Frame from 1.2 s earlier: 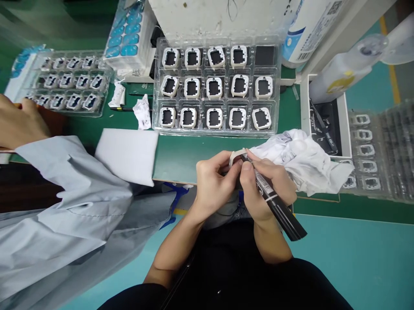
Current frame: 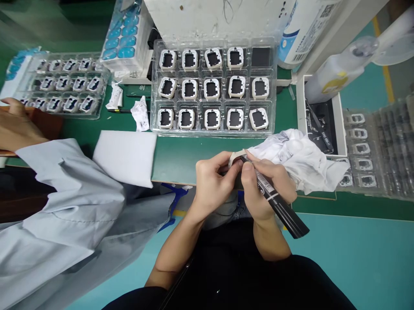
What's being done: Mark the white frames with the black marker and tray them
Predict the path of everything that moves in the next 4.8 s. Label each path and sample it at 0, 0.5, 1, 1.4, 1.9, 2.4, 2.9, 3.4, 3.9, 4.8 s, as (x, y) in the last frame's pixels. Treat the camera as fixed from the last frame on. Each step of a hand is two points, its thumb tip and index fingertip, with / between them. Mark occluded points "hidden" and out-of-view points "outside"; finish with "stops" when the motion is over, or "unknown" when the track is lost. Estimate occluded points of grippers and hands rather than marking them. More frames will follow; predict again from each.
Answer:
black marker: (277, 202) (280, 201) (277, 201) (278, 201) (279, 211) (273, 212) (276, 207) (299, 210) (279, 205) (286, 201)
white frame: (237, 158) (238, 158) (239, 158) (239, 158) (237, 158) (235, 156) (238, 153) (279, 55) (276, 42) (279, 19)
clear plastic tray of white frames: (213, 88) (213, 88) (213, 88) (213, 88) (213, 88) (213, 88) (213, 88) (213, 88) (213, 88) (213, 79)
left hand: (242, 161)/(242, 166) (260, 163)/(242, 168) (254, 163)/(243, 167) (254, 163)/(243, 167) (257, 169)/(240, 168) (253, 167)/(238, 166) (255, 165)/(241, 163) (268, 82)/(257, 63) (270, 67)/(266, 68) (206, 100)/(196, 120)
right hand: (245, 163)/(245, 165) (245, 164)/(249, 167) (245, 162)/(247, 165) (245, 163)/(247, 166) (244, 175)/(246, 174) (236, 182)/(241, 179) (244, 174)/(248, 173) (274, 178)/(279, 181) (262, 176)/(264, 179) (260, 177)/(264, 179)

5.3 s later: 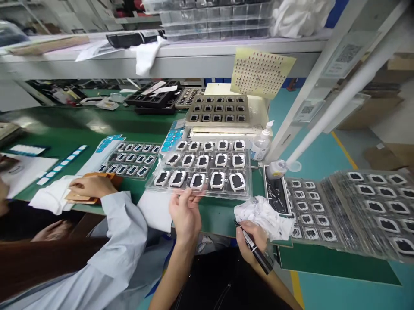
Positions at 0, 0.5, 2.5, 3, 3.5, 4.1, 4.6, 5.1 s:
black marker: (254, 249) (250, 246) (246, 245) (245, 246) (252, 245) (252, 248) (249, 214) (241, 238)
white frame: (239, 145) (244, 100) hidden (241, 99) (244, 102) hidden hidden hidden
clear plastic tray of white frames: (202, 165) (214, 102) hidden (219, 108) (224, 109) (224, 109) hidden hidden
left hand: (192, 184)/(185, 192) (211, 103)/(201, 116) unknown
right hand: (240, 227)/(240, 229) (239, 224)/(237, 230) (235, 225)/(233, 229) (233, 225)/(232, 229) (236, 225)/(235, 227) (235, 227)/(235, 228) (229, 202)/(231, 201) (221, 224)/(223, 225)

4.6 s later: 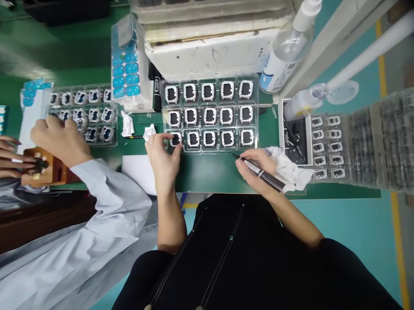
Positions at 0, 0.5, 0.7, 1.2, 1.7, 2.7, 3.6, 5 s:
black marker: (261, 174) (253, 201) (251, 199) (266, 191) (258, 185) (256, 185) (251, 188) (254, 185)
white frame: (175, 139) (175, 142) (175, 144) (215, 162) (227, 160) (229, 162) stops
left hand: (177, 146)/(171, 138) (176, 149)/(168, 138) (176, 150)/(172, 136) (225, 162)/(221, 156) (235, 161)/(233, 165) (235, 162)/(235, 163) (233, 162)/(229, 174) (234, 162)/(230, 173)
right hand: (235, 162)/(237, 160) (227, 188)/(230, 190) (227, 187)/(229, 188) (240, 178)/(246, 173) (230, 168)/(232, 169) (231, 166)/(229, 168) (226, 170)/(225, 174) (231, 166)/(226, 169)

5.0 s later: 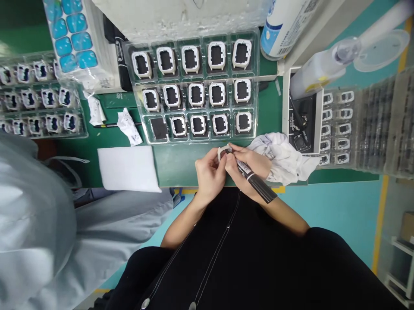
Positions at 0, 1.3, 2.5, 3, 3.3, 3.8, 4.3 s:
left hand: (229, 152)/(226, 164) (232, 151)/(228, 160) (231, 152)/(229, 159) (233, 152)/(230, 156) stops

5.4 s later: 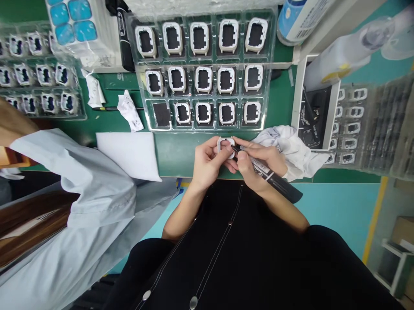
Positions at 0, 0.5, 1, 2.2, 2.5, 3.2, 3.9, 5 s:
black marker: (270, 176) (268, 176) (270, 182) (271, 188) (270, 187) (269, 187) (267, 174) (264, 171)
white frame: (226, 146) (225, 147) (227, 145) (160, 117) (164, 119) stops
white frame: (183, 112) (183, 112) (183, 112) (183, 112) (183, 112) (186, 115) (228, 145) (231, 146)
left hand: (238, 144)/(232, 147) (241, 143)/(229, 149) (242, 148)/(232, 151) (158, 116)/(144, 119) (150, 115)/(153, 119) (188, 118)/(180, 113) (243, 144)/(236, 146) (237, 144)/(231, 156)
right hand: (234, 154)/(240, 155) (232, 155)/(236, 151) (235, 161)/(240, 164) (239, 163)/(244, 167) (239, 162)/(244, 166) (237, 161)/(242, 164) (236, 152)/(237, 152) (235, 149)/(235, 149)

